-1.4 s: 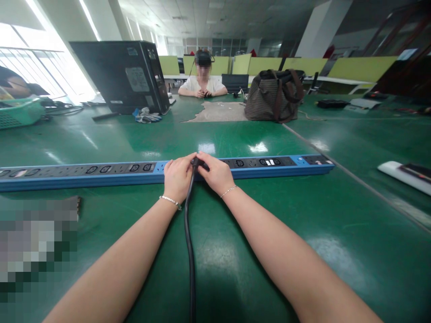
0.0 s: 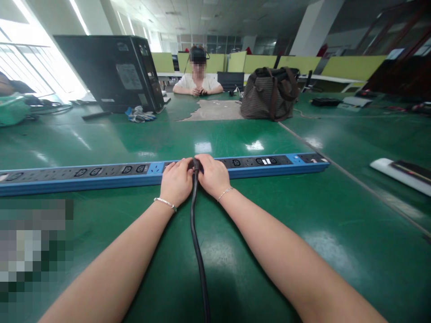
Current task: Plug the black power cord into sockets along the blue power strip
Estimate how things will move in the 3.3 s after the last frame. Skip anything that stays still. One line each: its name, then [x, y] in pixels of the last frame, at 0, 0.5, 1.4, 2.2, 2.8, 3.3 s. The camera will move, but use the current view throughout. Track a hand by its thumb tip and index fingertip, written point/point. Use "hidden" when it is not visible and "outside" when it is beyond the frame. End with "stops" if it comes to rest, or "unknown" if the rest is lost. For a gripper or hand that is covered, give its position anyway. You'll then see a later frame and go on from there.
black power cord with plug: [194, 233] [196, 232] [281, 222] [275, 223] [267, 226] [268, 227]
right hand: [197, 167]/[194, 159] [198, 165]/[194, 159] [251, 155]/[245, 149] [251, 158]/[247, 150] [250, 163]/[244, 154] [248, 163]/[245, 152]

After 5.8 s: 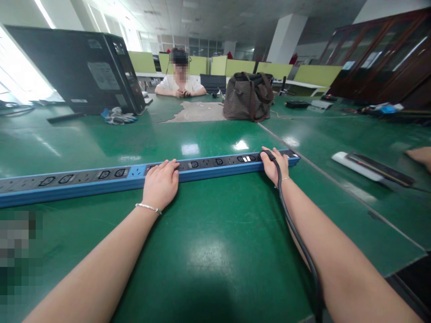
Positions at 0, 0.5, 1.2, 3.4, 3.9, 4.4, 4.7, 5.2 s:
black power cord with plug: [290, 221] [302, 218] [304, 220] hidden [295, 219] [292, 220] [291, 218] [290, 216]
right hand: [263, 154]/[261, 149] [284, 144]/[272, 143] [281, 147]/[276, 144] unknown

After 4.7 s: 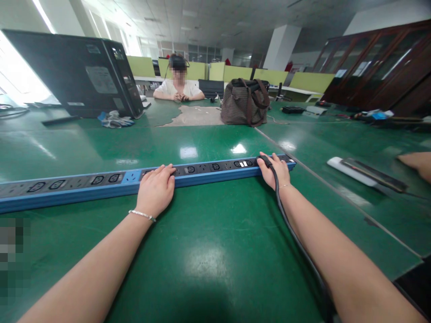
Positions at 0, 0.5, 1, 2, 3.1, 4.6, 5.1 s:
black power cord with plug: [288, 223] [286, 221] [306, 222] [260, 222] [254, 224] [208, 230] [193, 231]
left hand: [173, 176]/[175, 170] [172, 176]/[175, 170] [173, 176]/[175, 170] [173, 176]/[176, 170] [172, 176]/[176, 170] [172, 178]/[171, 166] [170, 172]/[168, 162]
right hand: [259, 160]/[259, 154] [259, 159]/[259, 155] [283, 150]/[272, 149] [228, 157]/[227, 155] [226, 162]/[227, 158] [176, 160]/[177, 164] [170, 164]/[178, 162]

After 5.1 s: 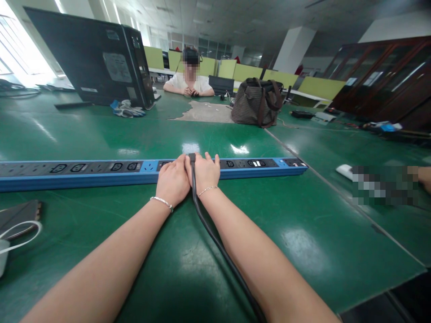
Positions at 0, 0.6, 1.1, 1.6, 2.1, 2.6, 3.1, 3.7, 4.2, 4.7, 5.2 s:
black power cord with plug: [205, 224] [203, 231] [201, 229] [199, 226] [198, 224] [198, 226] [197, 226] [176, 217] [130, 220] [129, 225] [127, 227]
left hand: [187, 165]/[185, 156] [188, 167]/[194, 157] [187, 169]/[194, 157] [192, 170]/[195, 159] [190, 167]/[195, 162] [192, 165]/[193, 160] [190, 164]/[191, 159] [185, 150]/[177, 141] [152, 154]/[145, 145] [146, 161]/[141, 153] [147, 164]/[142, 156]
right hand: [187, 158]/[194, 156] [190, 167]/[195, 156] [204, 180]/[199, 163] stops

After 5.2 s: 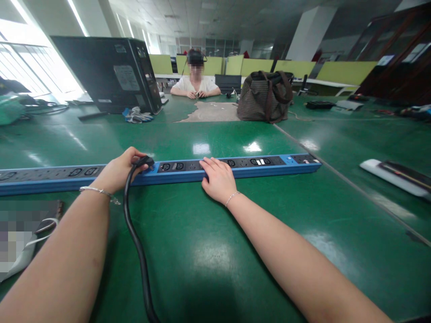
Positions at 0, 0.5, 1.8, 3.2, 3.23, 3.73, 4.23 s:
black power cord with plug: [131, 225] [139, 231] [144, 230] [109, 230] [109, 230] [97, 233] [99, 235]
left hand: [148, 166]/[144, 159] [152, 170]/[148, 163] [154, 169]/[151, 159] [89, 160]/[75, 155] [92, 160]/[76, 156] [98, 162]/[84, 162] [106, 164]/[96, 163]
right hand: [205, 177]/[200, 162] [188, 180]/[182, 162] [165, 175]/[161, 165] stops

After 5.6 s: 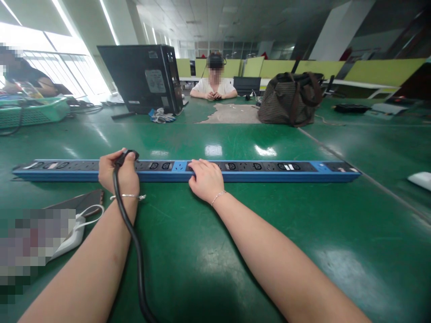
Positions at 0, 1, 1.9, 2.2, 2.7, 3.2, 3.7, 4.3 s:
black power cord with plug: [128, 223] [162, 228] [164, 228] [167, 228] [167, 229] [166, 227] [202, 228] [203, 227]
left hand: [134, 154]/[123, 152] [175, 166]/[174, 156] [176, 167]/[176, 158] [173, 167]/[178, 160] [180, 167]/[177, 159] [173, 162]/[167, 152] [213, 165]/[214, 157] [214, 164]/[216, 156]
right hand: [193, 175]/[188, 165] [193, 176]/[188, 165] [191, 175]/[182, 162] [192, 176]/[183, 163] [193, 177]/[194, 158] [219, 181]/[220, 163] [219, 176]/[223, 161] [221, 176]/[223, 152]

